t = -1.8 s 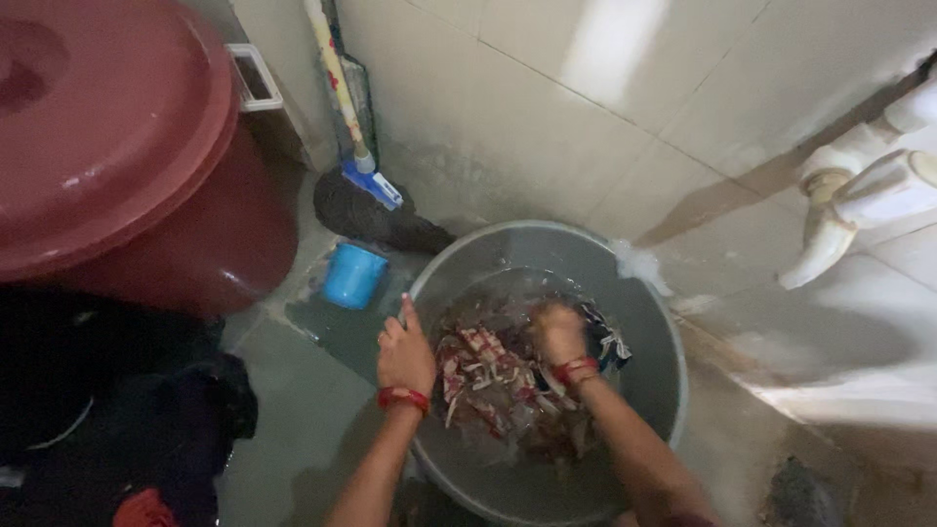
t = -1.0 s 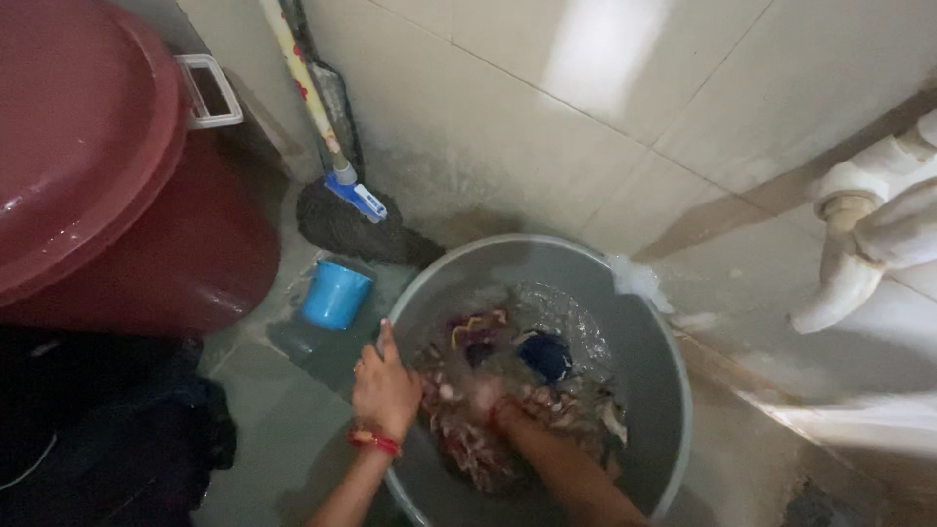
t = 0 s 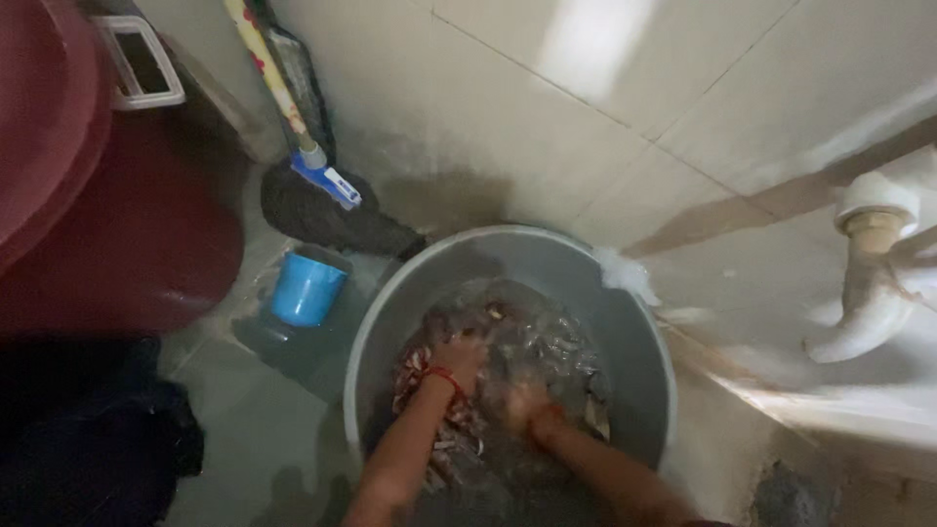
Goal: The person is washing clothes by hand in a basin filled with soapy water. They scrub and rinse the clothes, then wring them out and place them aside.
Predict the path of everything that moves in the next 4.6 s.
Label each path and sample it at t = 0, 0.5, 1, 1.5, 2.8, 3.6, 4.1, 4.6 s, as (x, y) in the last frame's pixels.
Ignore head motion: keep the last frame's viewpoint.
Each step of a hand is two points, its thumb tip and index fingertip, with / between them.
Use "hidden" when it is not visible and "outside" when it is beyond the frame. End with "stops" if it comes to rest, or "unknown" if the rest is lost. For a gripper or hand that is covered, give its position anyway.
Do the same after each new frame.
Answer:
left hand: (469, 382)/(480, 345) (473, 354)/(472, 330) (520, 401)/(521, 362) (507, 402)/(498, 349) (485, 367)/(469, 342) (494, 370)/(496, 325) (486, 374)/(493, 345) (485, 365)/(473, 360)
right hand: (492, 413)/(496, 380) (507, 403)/(514, 342) (514, 411)/(525, 377) (509, 379)/(520, 359) (515, 336)/(515, 319) (468, 426)/(472, 386) (513, 399)/(511, 374) (516, 385)/(508, 360)

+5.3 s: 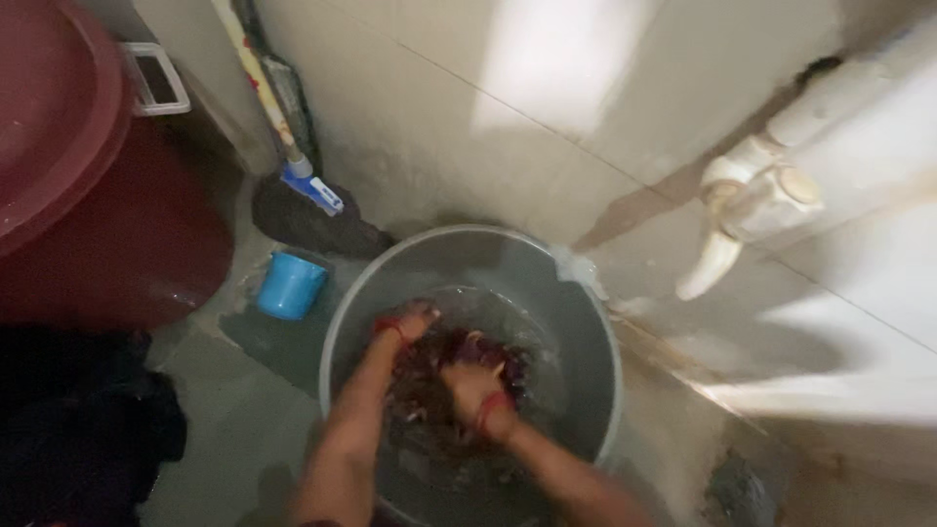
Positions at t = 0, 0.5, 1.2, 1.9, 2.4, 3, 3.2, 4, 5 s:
bundle of wet patterned clothes: (461, 373) (467, 419) (456, 423) (481, 391) (465, 393) (473, 419) (473, 437) (479, 396) (452, 433)
left hand: (447, 335)/(435, 313) (464, 421)/(469, 397) (443, 488)/(459, 398) (448, 390)/(450, 354) (471, 426)/(483, 408) (458, 365)/(455, 368) (493, 400)/(480, 379) (468, 400)/(462, 360) (431, 465)/(443, 395)
right hand: (455, 387)/(450, 376) (492, 330)/(510, 325) (455, 488)/(470, 405) (498, 360)/(501, 350) (478, 332)/(498, 318) (477, 475)/(480, 417) (486, 441)/(506, 374) (509, 345)/(513, 346) (465, 484)/(467, 417)

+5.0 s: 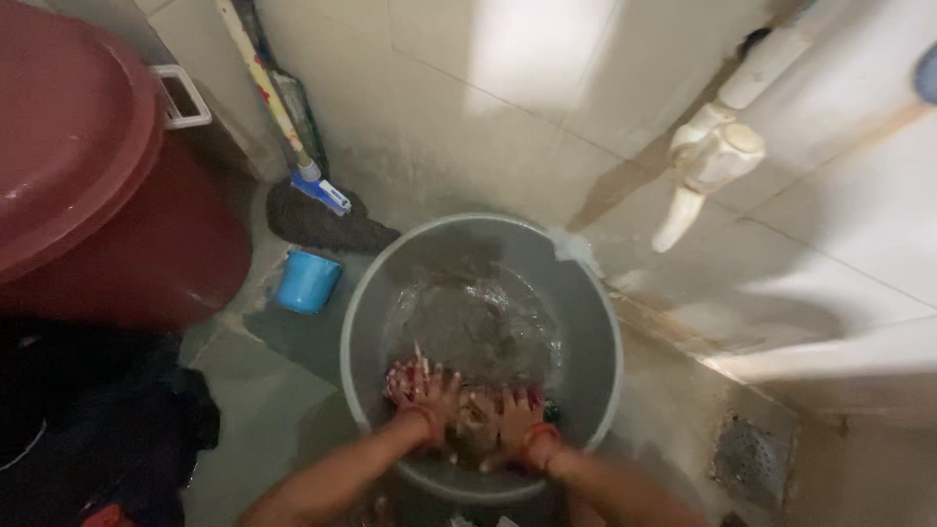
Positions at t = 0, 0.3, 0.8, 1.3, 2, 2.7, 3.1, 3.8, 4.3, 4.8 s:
bundle of wet patterned clothes: (468, 413) (477, 388) (481, 365) (480, 397) (465, 391) (491, 351) (480, 357) (479, 357) (490, 357) (467, 353)
left hand: (450, 444)/(457, 378) (459, 383)/(467, 356) (445, 340)/(445, 333) (464, 433)/(464, 404) (487, 409)/(495, 366) (477, 366)/(486, 320) (480, 338)/(479, 318) (507, 390)/(492, 357) (475, 358)/(472, 352) (518, 325)/(506, 298)
right hand: (484, 458)/(482, 397) (493, 390)/(487, 354) (495, 331)/(495, 318) (506, 358)/(514, 359) (494, 390)/(496, 356) (499, 361)/(507, 334) (491, 359)/(493, 328) (494, 310)/(498, 308) (497, 340)/(519, 314) (490, 365)/(503, 339)

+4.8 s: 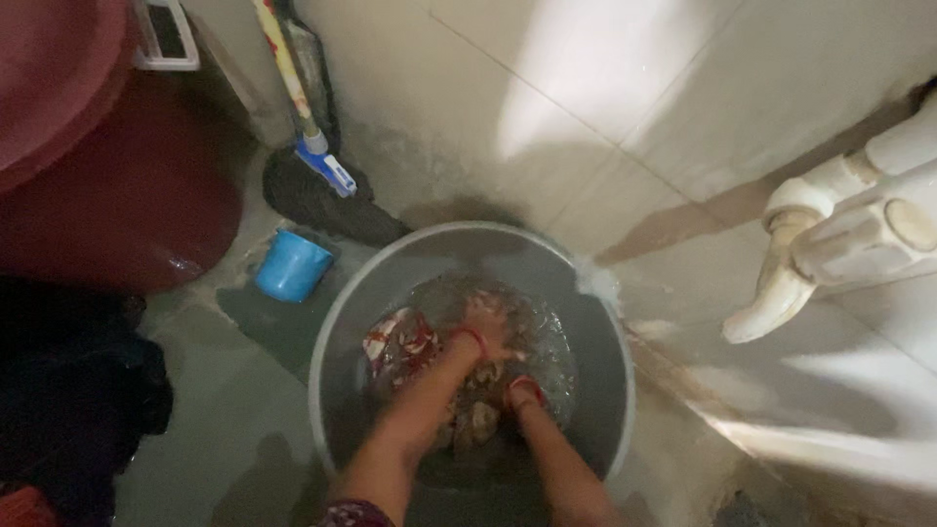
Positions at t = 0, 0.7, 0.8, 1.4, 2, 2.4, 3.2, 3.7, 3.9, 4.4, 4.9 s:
bundle of wet patterned clothes: (457, 373) (471, 384) (470, 376) (458, 378) (481, 372) (473, 371) (569, 363) (585, 408) (565, 368) (531, 332) (521, 335)
left hand: (519, 357)/(510, 322) (465, 406)/(442, 357) (454, 406)/(445, 349) (483, 342)/(470, 312) (464, 418)/(438, 359) (464, 382)/(445, 349) (548, 365)/(499, 271) (578, 448)/(562, 323) (566, 406)/(546, 290) (542, 322)/(533, 288) (525, 326)/(526, 298)
right hand: (480, 388)/(497, 360) (486, 378)/(496, 351) (487, 368)/(497, 338) (476, 380)/(486, 344) (478, 385)/(501, 342) (484, 379)/(507, 359) (605, 423)/(632, 341) (610, 491)/(651, 326) (592, 438)/(629, 305) (573, 346)/(589, 302) (558, 333)/(575, 298)

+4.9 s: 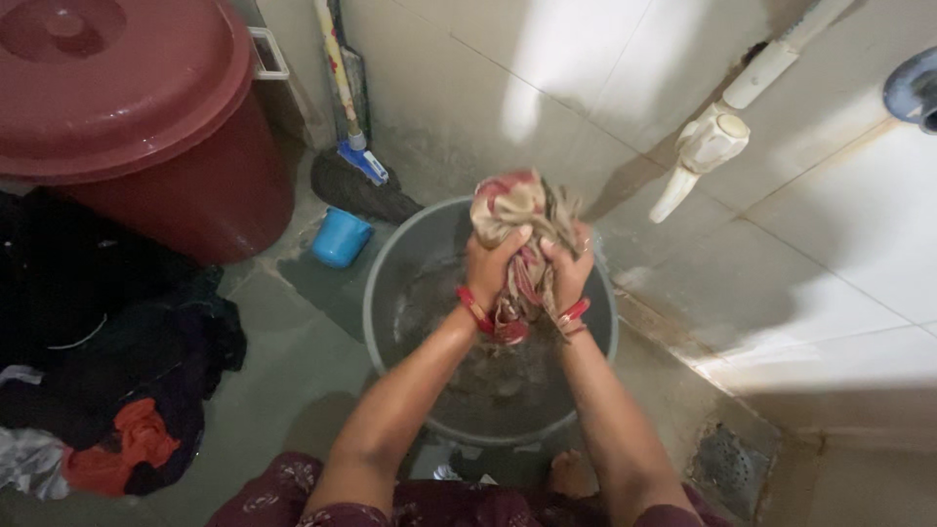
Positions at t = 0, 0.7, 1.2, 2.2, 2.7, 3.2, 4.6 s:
bundle of wet patterned clothes: (523, 246) (532, 245) (472, 292) (446, 296) (397, 244) (444, 253) (374, 230)
grey plastic basin: (489, 322) (489, 322) (489, 322) (489, 322) (494, 322) (476, 365) (501, 418)
left hand: (525, 229)/(525, 215) (522, 254)/(522, 229) (457, 269)/(483, 266) (409, 290)/(444, 276) (355, 245)/(388, 222) (399, 241)/(437, 220) (310, 220)/(353, 189)
right hand: (550, 246)/(561, 224) (564, 269)/(574, 236) (489, 276)/(522, 242) (554, 278)/(565, 265) (487, 443)/(491, 407) (454, 466)/(447, 444) (459, 442)/(465, 416)

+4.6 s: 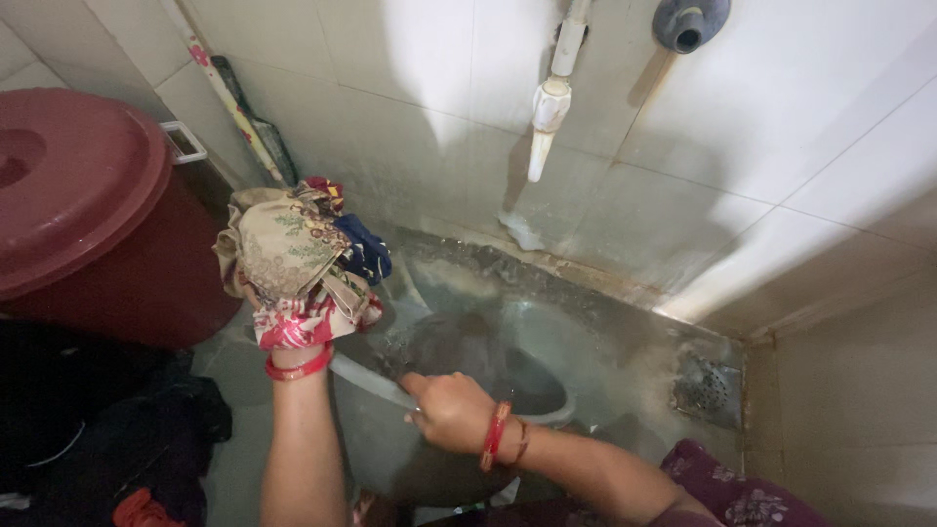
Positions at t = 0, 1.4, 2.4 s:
bundle of wet patterned clothes: (300, 261) (214, 293) (419, 297)
grey plastic basin: (447, 388) (453, 300) (471, 342)
left hand: (238, 266)/(272, 231) (129, 313)/(158, 258) (395, 278)/(407, 268)
right hand: (409, 415)/(411, 393) (525, 253)/(531, 238) (547, 93)/(584, 72)

